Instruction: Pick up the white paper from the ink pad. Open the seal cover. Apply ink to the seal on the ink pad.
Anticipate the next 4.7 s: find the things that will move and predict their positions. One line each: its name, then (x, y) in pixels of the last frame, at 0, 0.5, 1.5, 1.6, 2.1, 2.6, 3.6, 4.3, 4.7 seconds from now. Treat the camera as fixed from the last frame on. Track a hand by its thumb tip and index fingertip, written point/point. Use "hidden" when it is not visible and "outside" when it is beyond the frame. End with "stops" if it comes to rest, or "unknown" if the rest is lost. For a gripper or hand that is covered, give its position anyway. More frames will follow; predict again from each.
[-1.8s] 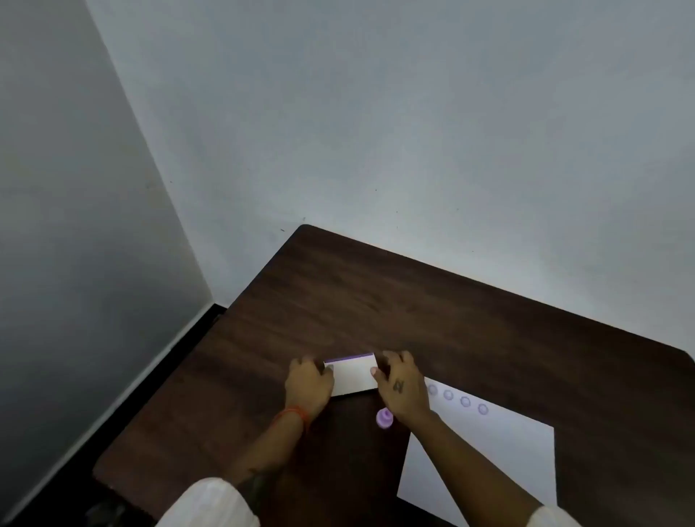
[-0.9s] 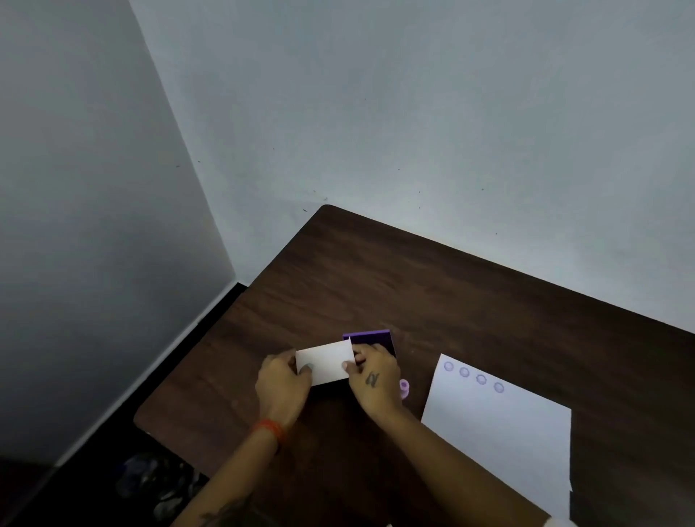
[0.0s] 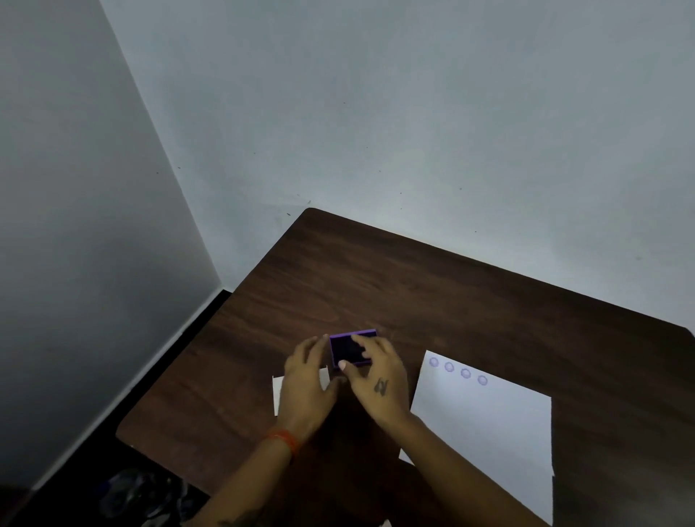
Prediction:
purple seal stamp: (389, 384) (390, 385) (402, 376) (407, 372) (419, 366) (416, 358) (344, 351) (344, 347) (340, 341)
round purple seal cover: hidden hidden (390, 379) (388, 381) (383, 400) stops
left hand: (341, 373)/(325, 331) (384, 391)/(386, 379) (396, 387)/(396, 368) (394, 390)/(396, 373) (386, 409)/(388, 392) (378, 384)/(373, 358) (342, 365)/(330, 330) stops
right hand: (343, 361)/(353, 333) (382, 380)/(383, 383) (401, 370)/(397, 369) (408, 371)/(400, 368) (420, 374)/(416, 367) (421, 367)/(414, 353) (349, 354)/(340, 345) (351, 348)/(346, 350) (348, 344)/(344, 341)

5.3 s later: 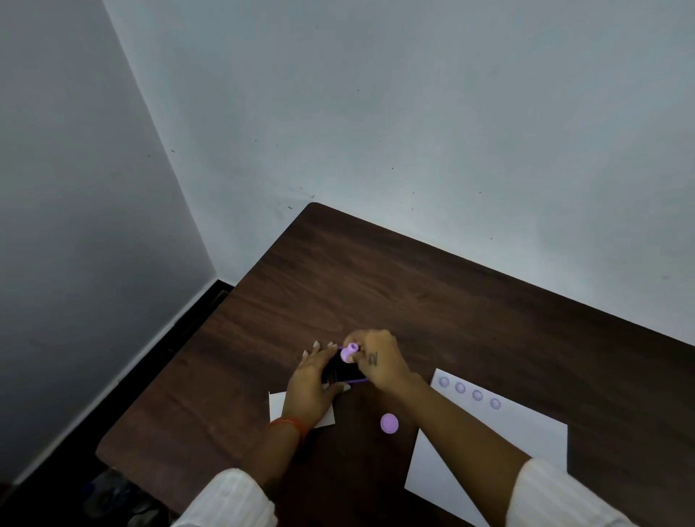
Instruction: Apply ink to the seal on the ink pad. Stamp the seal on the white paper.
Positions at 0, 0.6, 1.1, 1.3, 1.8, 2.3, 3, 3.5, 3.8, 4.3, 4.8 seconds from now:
purple seal stamp: (350, 351) (355, 355) (357, 368) (359, 366) (371, 363) (366, 367) (371, 353) (374, 350) (419, 355) (532, 420) (554, 422)
left hand: (346, 380)/(336, 342) (346, 381)/(334, 341) (345, 382)/(334, 341) (346, 381)/(334, 341) (345, 380)/(334, 340) (346, 381)/(335, 340) (346, 381)/(334, 341) (346, 381)/(335, 341) (349, 383)/(334, 337) (444, 419)/(442, 369) (495, 437)/(492, 384)
right hand: (357, 347)/(359, 355) (363, 350)/(357, 347) (357, 367)/(351, 359) (362, 364)/(356, 363) (373, 355)/(368, 361) (366, 364)/(362, 358) (373, 348)/(369, 348) (375, 344)/(375, 361) (418, 362)/(414, 350) (536, 430)/(516, 413) (553, 422)/(551, 415)

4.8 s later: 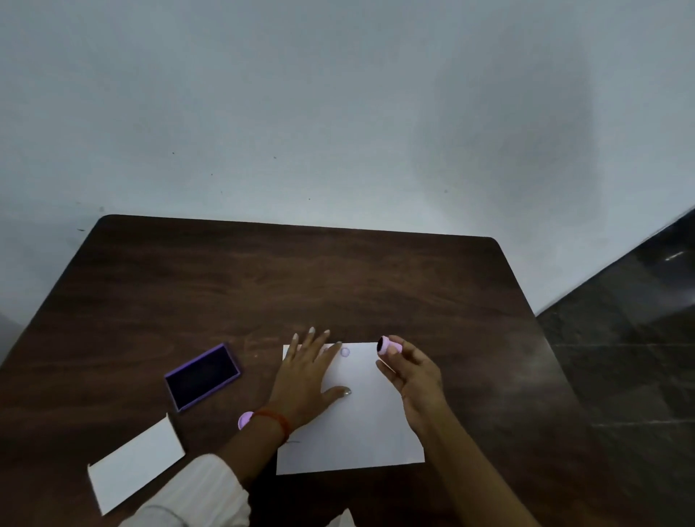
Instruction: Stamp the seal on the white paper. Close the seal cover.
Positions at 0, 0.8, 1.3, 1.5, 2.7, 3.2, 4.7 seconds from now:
purple seal stamp: (388, 347) (357, 351) (356, 350) (355, 351) (364, 374) (334, 405) (264, 418)
left hand: (350, 382)/(339, 336) (347, 382)/(333, 336) (347, 382)/(334, 335) (348, 381)/(334, 335) (295, 402)/(273, 349) (258, 426)/(253, 403) (264, 427)/(258, 402)
right hand: (385, 348)/(386, 342) (356, 352)/(356, 336) (356, 352)/(355, 344) (356, 352)/(353, 345) (367, 378)/(357, 371) (336, 408)/(326, 400) (253, 415)/(260, 401)

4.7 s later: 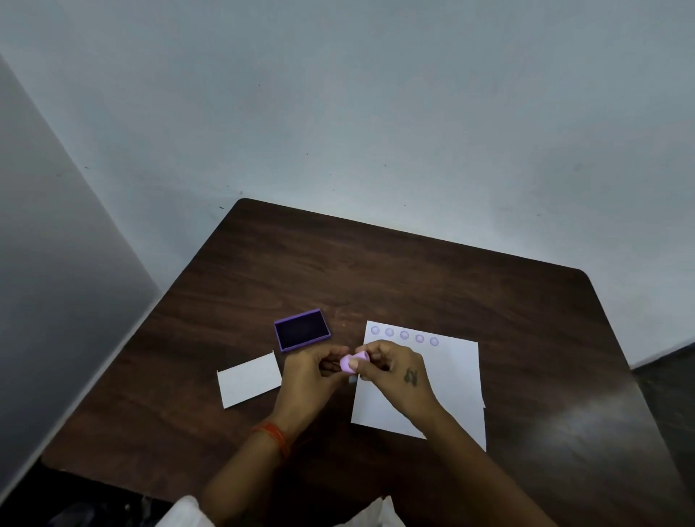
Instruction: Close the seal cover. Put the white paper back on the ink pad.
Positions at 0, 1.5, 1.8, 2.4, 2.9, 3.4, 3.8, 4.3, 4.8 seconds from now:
small white paper card: (250, 379) (250, 379) (250, 379) (253, 378) (287, 330) (304, 335) stops
purple seal stamp: (359, 360) (333, 358) stops
round purple seal cover: (347, 364) (331, 364) stops
left hand: (355, 370)/(352, 350) (318, 374)/(308, 342) (299, 369)/(291, 340) (234, 386)/(221, 374) (269, 336)/(253, 321) (284, 346)/(275, 329) (278, 347)/(273, 328) stops
right hand: (350, 357)/(354, 349) (327, 354)/(329, 361) (315, 354)/(328, 334) (267, 375)/(275, 362) (306, 326)/(311, 321) (323, 329)/(328, 326) stops

